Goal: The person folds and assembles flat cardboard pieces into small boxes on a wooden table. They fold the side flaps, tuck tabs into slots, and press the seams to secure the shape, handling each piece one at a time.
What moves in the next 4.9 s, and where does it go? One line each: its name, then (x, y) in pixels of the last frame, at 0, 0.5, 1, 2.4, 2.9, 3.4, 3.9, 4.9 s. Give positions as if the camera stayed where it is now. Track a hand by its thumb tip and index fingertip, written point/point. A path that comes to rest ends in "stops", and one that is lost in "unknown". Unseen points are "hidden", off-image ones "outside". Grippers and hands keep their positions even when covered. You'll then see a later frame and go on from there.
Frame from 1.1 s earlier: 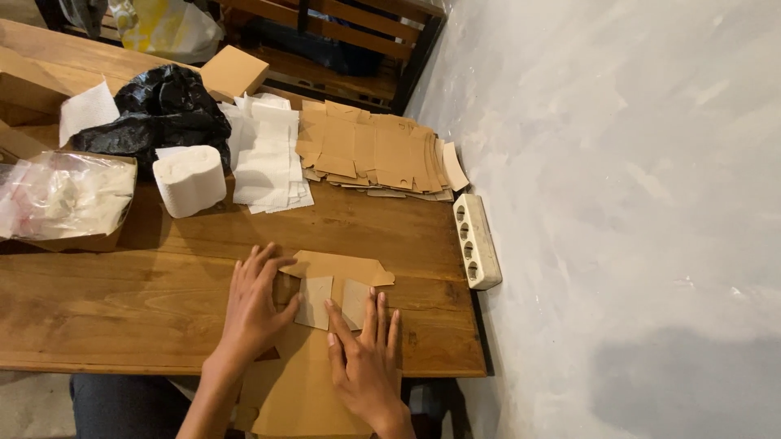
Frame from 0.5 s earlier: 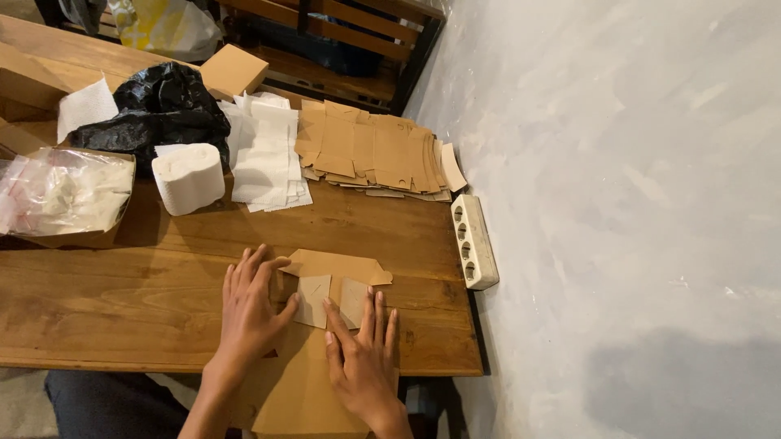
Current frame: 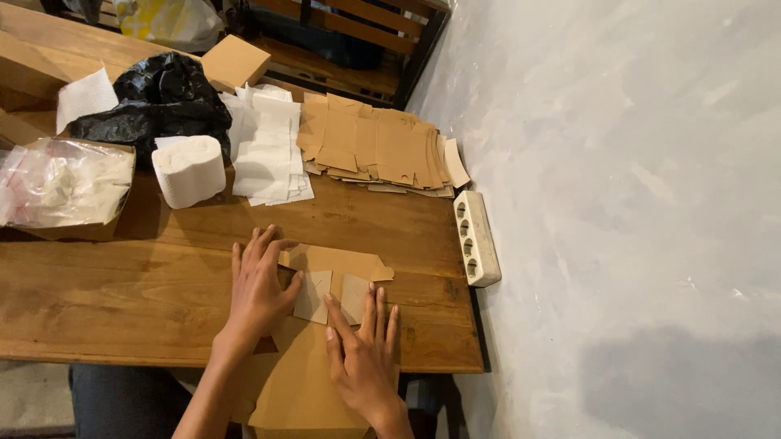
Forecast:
flat brown cardboard box blank: (311, 351) (309, 353) (310, 349) (308, 354) (310, 353) (310, 351) (317, 324) (322, 325)
left hand: (298, 276)/(296, 248) (296, 300)/(293, 266) (300, 273)/(297, 244) (296, 298)/(294, 266) (297, 287)/(296, 258) (316, 323)/(294, 275) (282, 296)/(280, 274) (387, 352)/(366, 294)
right hand: (332, 330)/(325, 294) (332, 330)/(325, 294) (331, 329)/(326, 292) (331, 331)/(325, 295) (329, 331)/(325, 295) (332, 330)/(330, 294) (384, 305)/(380, 284) (424, 302)/(413, 288)

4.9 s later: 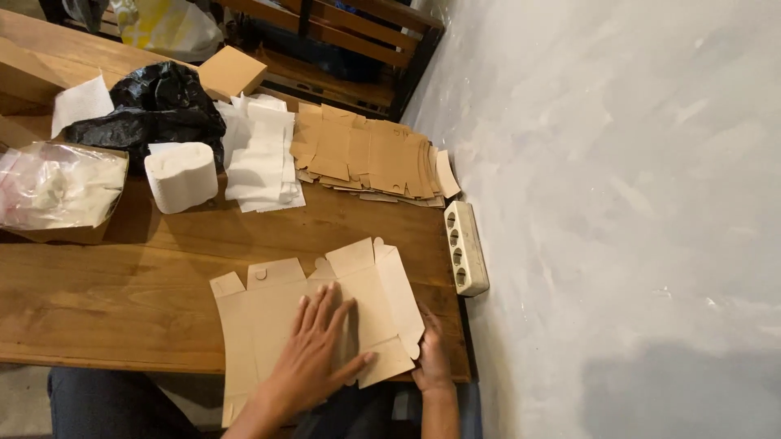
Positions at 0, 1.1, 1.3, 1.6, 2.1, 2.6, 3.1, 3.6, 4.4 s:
flat brown cardboard box blank: (311, 332) (287, 316) stops
left hand: (375, 359)/(355, 301) (357, 331)/(351, 283) (355, 332)/(348, 284) (358, 330)/(351, 288) (359, 331)/(352, 289) (359, 331)/(351, 289) (359, 331)/(353, 290) (357, 334)/(353, 291) (353, 332)/(343, 292)
right hand: (414, 310)/(403, 295) (362, 321)/(362, 296) (366, 318)/(373, 289) (372, 322)/(371, 285) (367, 275)/(377, 250) (370, 305)/(386, 276) (369, 315)/(387, 284) (365, 289)/(388, 262) (366, 310)/(387, 281)

